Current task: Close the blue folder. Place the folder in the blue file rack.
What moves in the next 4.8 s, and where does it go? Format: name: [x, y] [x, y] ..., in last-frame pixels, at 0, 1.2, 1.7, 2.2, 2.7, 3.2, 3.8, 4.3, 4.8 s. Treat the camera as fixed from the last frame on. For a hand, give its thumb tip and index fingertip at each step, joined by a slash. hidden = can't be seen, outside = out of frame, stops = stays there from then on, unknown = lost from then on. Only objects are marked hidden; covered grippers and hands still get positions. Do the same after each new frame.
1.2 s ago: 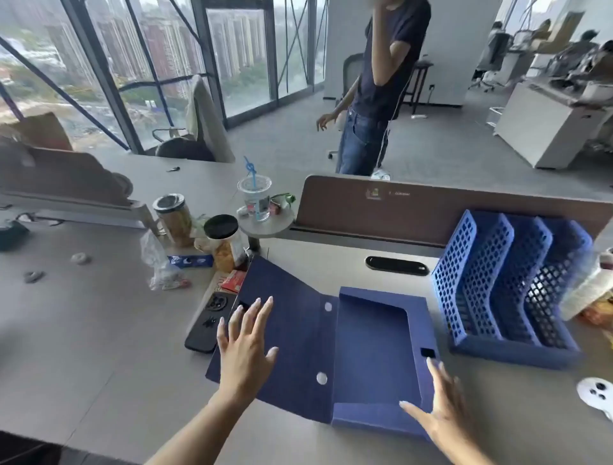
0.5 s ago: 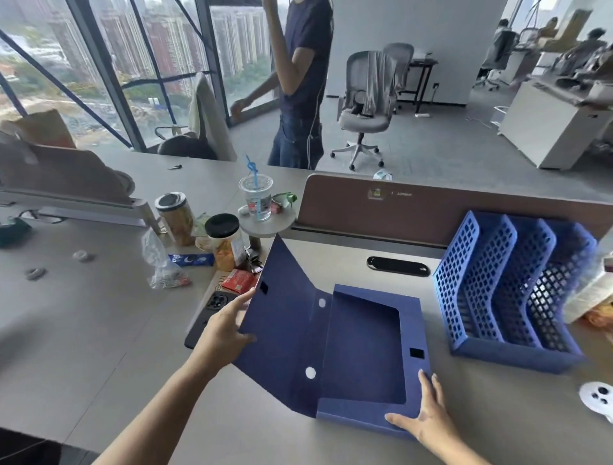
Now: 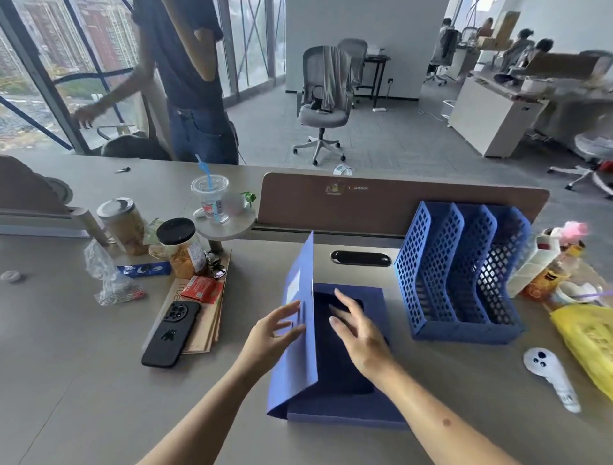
blue box folder: [328, 353] [349, 350] [350, 352] [348, 327] [379, 278] [486, 284] [499, 246] [482, 223] [460, 238]
left hand: [309, 327]/[302, 305] [352, 370]/[318, 319] [350, 371]/[319, 319] [346, 357]/[314, 302] [367, 322]/[331, 256] [481, 284]/[435, 220] [515, 226]/[472, 179] [478, 244]/[465, 180] [458, 268]/[452, 205]
right hand: [331, 318]/[334, 290] [379, 377]/[394, 343] [380, 362]/[398, 338] [380, 334]/[400, 319] [426, 279]/[455, 244] [514, 294]/[544, 281] [502, 259]/[548, 250] [467, 268]/[500, 261] [443, 291]/[471, 287]

